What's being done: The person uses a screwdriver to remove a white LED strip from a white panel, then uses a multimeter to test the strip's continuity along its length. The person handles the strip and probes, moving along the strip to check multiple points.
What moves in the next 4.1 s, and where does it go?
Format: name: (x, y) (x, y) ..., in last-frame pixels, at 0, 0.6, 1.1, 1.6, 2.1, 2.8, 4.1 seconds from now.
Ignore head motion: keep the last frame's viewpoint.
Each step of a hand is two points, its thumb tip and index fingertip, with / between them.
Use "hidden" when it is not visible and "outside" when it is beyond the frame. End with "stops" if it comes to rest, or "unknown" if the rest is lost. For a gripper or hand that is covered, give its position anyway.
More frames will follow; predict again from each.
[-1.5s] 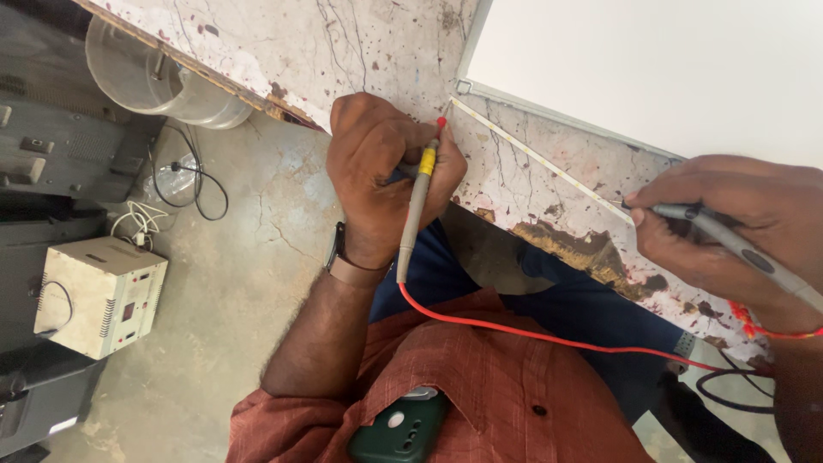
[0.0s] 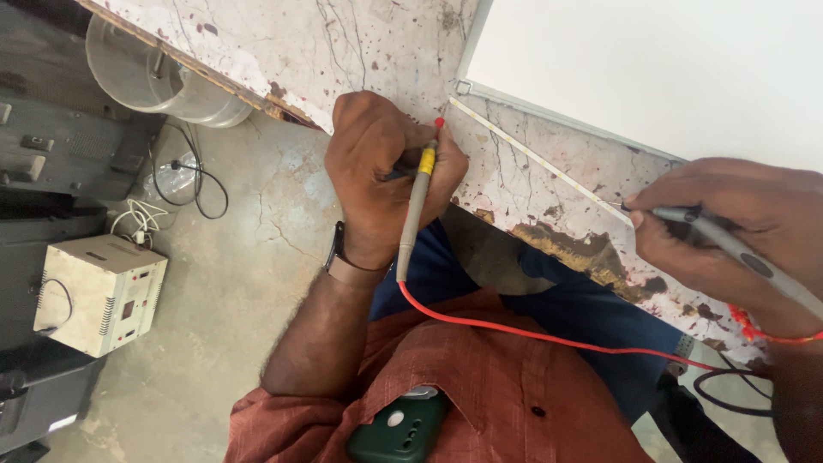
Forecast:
grey multimeter probe with red tip and red lead: (418, 199) (418, 201) (409, 208) (525, 278) (528, 276) (532, 276) (541, 282)
grey multimeter probe with black tip and black lead: (736, 247) (735, 248) (718, 251) (750, 232) (748, 228) (745, 229) (567, 104)
left hand: (443, 131)/(423, 150) (444, 132)/(427, 149) (448, 140)/(423, 163) (569, 229)/(559, 227) (573, 225)/(564, 223) (578, 227)/(565, 227) (568, 249)/(558, 237)
right hand: (636, 218)/(636, 209) (633, 222)/(623, 208) (626, 209)/(628, 200) (641, 196)/(647, 187) (635, 193)/(643, 185) (634, 190)/(644, 182) (479, 89)/(482, 79)

